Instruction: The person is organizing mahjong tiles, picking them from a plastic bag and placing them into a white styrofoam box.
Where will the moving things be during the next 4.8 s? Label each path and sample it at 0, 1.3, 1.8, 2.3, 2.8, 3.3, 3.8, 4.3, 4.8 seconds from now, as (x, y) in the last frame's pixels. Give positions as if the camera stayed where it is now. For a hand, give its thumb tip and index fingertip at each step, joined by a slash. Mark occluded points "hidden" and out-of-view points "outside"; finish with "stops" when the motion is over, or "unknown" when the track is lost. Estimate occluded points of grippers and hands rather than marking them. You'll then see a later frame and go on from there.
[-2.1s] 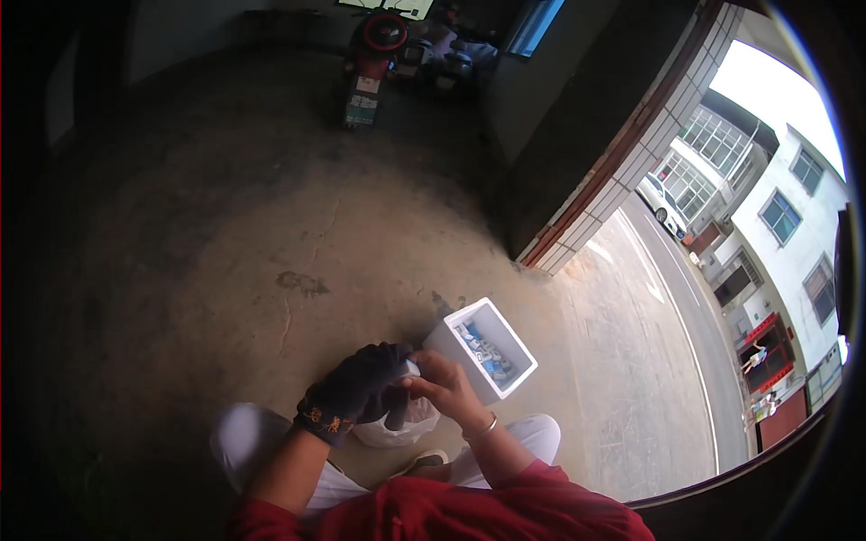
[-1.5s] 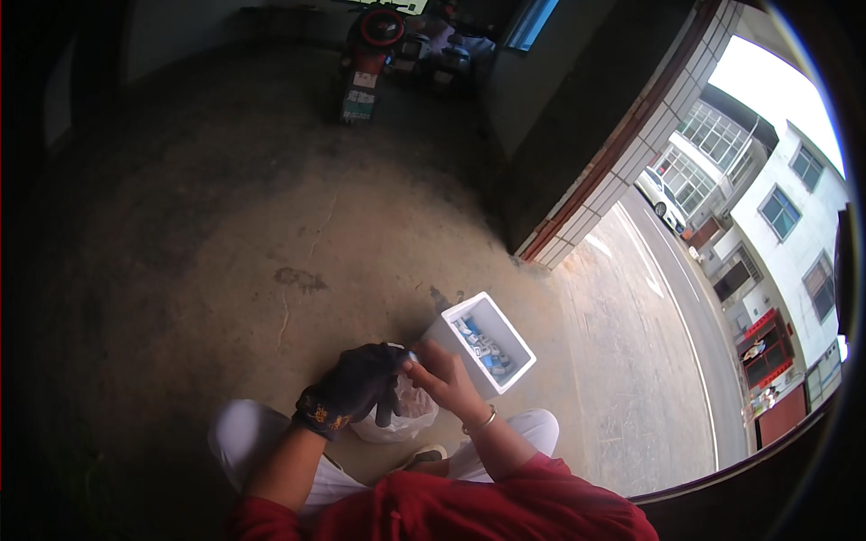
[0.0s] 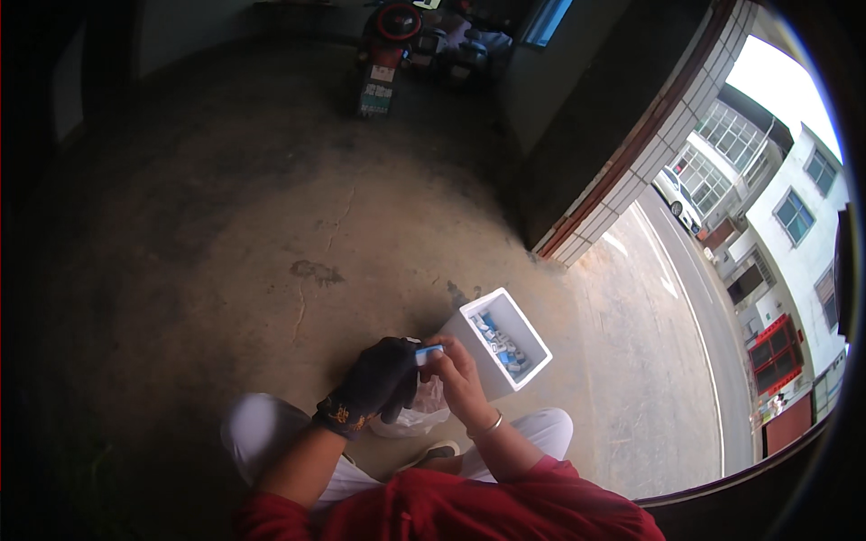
blue and white mahjong tile: (428, 354) (433, 356) (431, 353) (427, 353) (409, 353) (416, 361) (413, 364) hidden hidden
left hand: (425, 369)/(420, 368) (423, 379)/(417, 378) (416, 378)/(419, 364) (413, 371)/(419, 360) (401, 351)/(400, 340) (390, 369)/(398, 347) (401, 372)/(404, 359) (397, 378)/(403, 361) (409, 385)/(405, 361)
right hand: (435, 349)/(424, 346) (442, 350)/(426, 346) (443, 348)/(428, 338) (443, 347)/(428, 347) (400, 370)/(407, 341) (410, 379)/(414, 349) stops

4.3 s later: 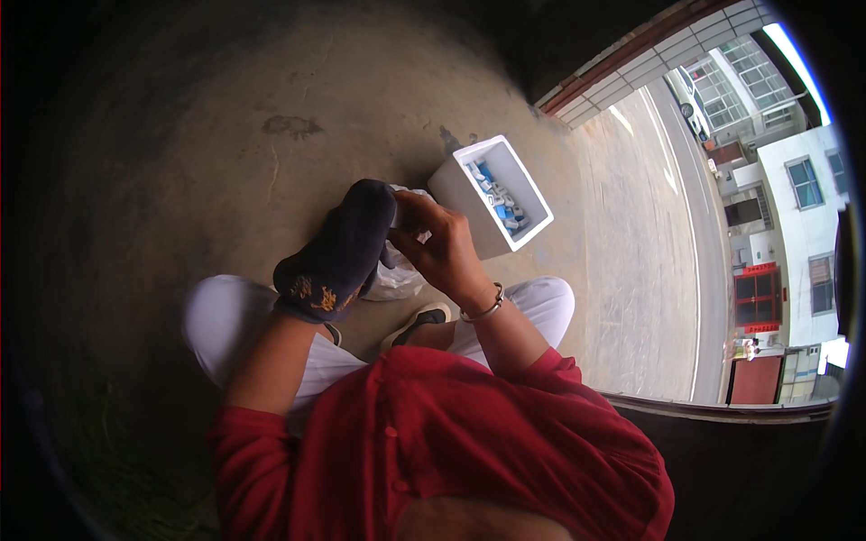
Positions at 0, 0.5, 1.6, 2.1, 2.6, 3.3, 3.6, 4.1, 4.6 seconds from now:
blue and white mahjong tile: hidden hidden (409, 199) (408, 195) (412, 193) (414, 199) (411, 209) (415, 227) (482, 214)
left hand: (378, 232)/(385, 208) (393, 239)/(387, 209) (392, 199)/(399, 191) (397, 214)/(403, 181) (405, 207)/(404, 185) (404, 212)/(401, 196) (395, 221)/(396, 205) (394, 245)/(399, 230) (367, 243)/(378, 239)
right hand: (391, 237)/(396, 196) (393, 238)/(394, 195) (416, 210)/(403, 188) (414, 205)/(405, 188) (429, 195)/(412, 190) (429, 205)/(412, 200) (414, 220)/(412, 191) (412, 240)/(406, 210) (487, 213)/(483, 213)

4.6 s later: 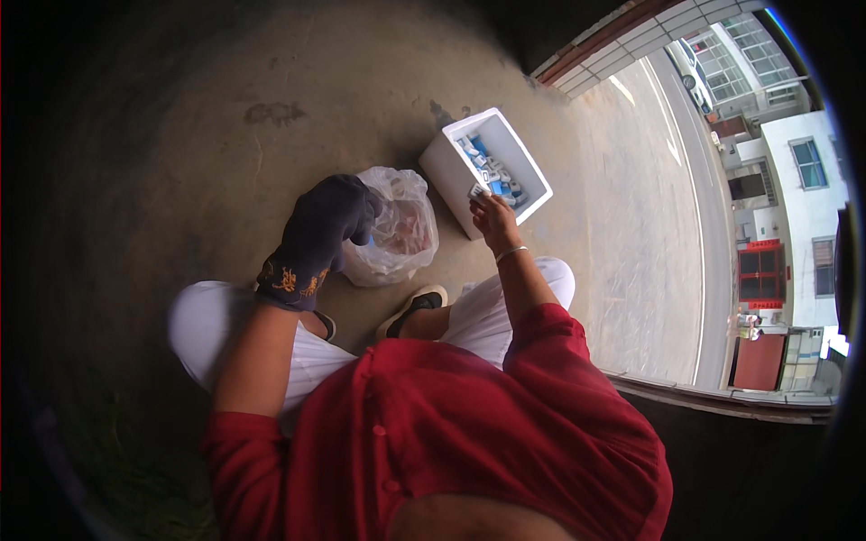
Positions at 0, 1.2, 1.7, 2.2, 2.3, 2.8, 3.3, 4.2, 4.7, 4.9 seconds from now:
left hand: (350, 234)/(360, 229) (318, 183)/(327, 159) (341, 189)/(339, 182) (349, 182)/(340, 172) (329, 183)/(314, 169) (407, 200)/(404, 186) (399, 193)/(402, 181) (398, 206)/(400, 208) (397, 190)/(393, 191) (382, 196)/(378, 198)
right hand: (482, 191)/(478, 191) (359, 235)/(349, 222) (371, 255)/(365, 240) (381, 225)/(381, 212) (386, 195)/(387, 179) (399, 202)/(390, 152) (393, 200)/(401, 141) (393, 213)/(395, 156) (417, 172)/(411, 145) (406, 184)/(401, 169)

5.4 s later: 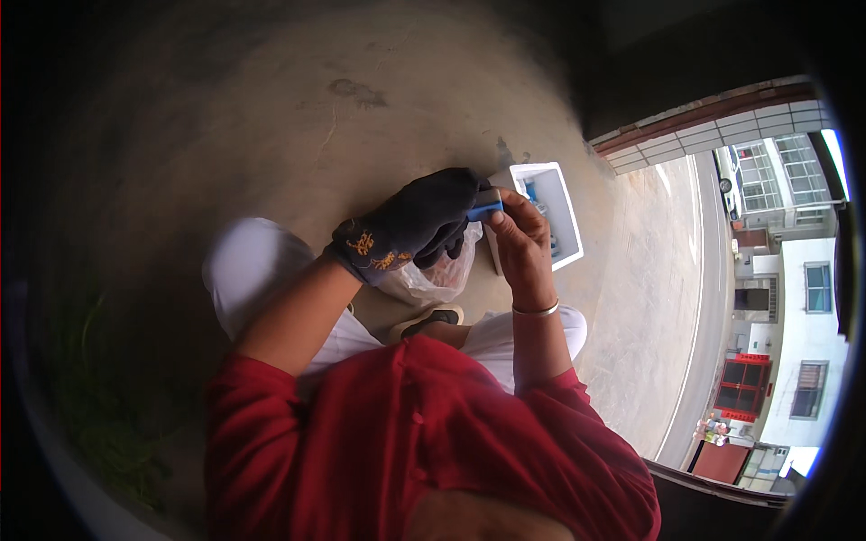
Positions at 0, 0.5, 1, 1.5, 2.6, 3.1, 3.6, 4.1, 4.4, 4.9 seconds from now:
blue and white mahjong tile: (484, 206) (479, 200) (481, 199) (483, 198) (479, 192) (465, 191) (451, 191) (439, 174) hidden hidden
left hand: (486, 201)/(487, 204) (464, 197)/(472, 203) (469, 199)/(472, 208) (473, 183)/(485, 190) (471, 196)/(469, 201) (454, 211)/(460, 194) (444, 166)/(451, 176) (431, 155)/(438, 163) (456, 185)/(466, 183) (468, 184)/(474, 187)
right hand: (485, 214)/(483, 195) (476, 213)/(476, 195) (455, 225)/(460, 204) (491, 203)/(480, 186) (459, 216)/(473, 182) (449, 224)/(466, 185) (441, 225)/(436, 199) (506, 195)/(492, 190) (443, 202)/(440, 179) (469, 169)/(460, 154)

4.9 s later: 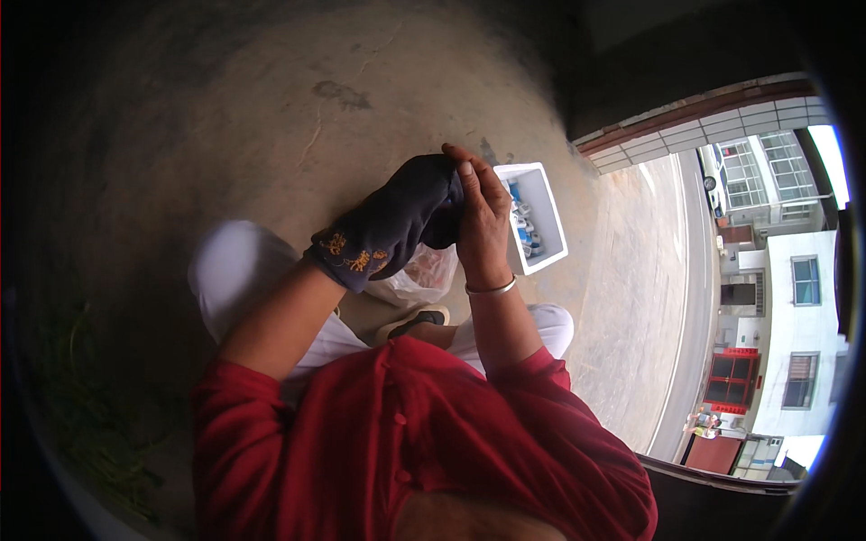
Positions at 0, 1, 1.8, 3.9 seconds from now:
blue and white mahjong tile: hidden (435, 193) (463, 217) hidden
left hand: (456, 183)/(462, 187) (432, 186)/(424, 182) (451, 193)/(442, 213) (395, 195)/(384, 185)
right hand: (457, 169)/(447, 154) (430, 208)/(436, 175) (482, 216)/(464, 223) (419, 207)/(425, 197)

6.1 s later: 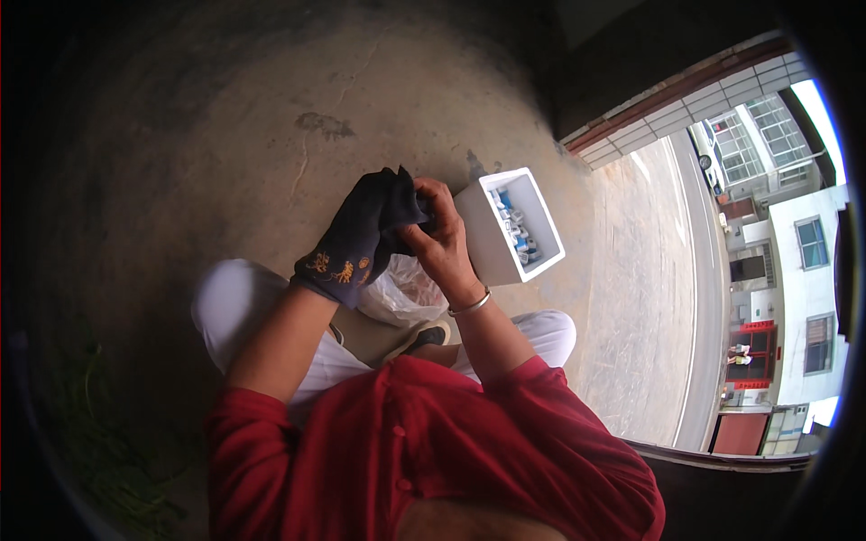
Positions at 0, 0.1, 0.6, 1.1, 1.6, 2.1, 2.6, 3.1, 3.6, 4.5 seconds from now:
blue and white mahjong tile: hidden hidden hidden hidden (438, 213) (434, 203) (428, 199) (420, 196) hidden hidden
left hand: (417, 217)/(417, 203) (418, 221)/(414, 204) (414, 223)/(412, 213) (430, 233)/(432, 215) (441, 222)/(438, 208) (439, 219)/(434, 210) (427, 205)/(429, 214) (419, 182)/(444, 197) (413, 181)/(427, 201) (430, 241)/(435, 225)
right hand: (400, 228)/(406, 190) (411, 217)/(417, 185) (406, 232)/(409, 198) (409, 227)/(419, 193) (460, 199)/(438, 182) (455, 198)/(437, 184) (414, 225)/(420, 197) (431, 216)/(430, 183) (424, 224)/(425, 200) (426, 232)/(430, 200)

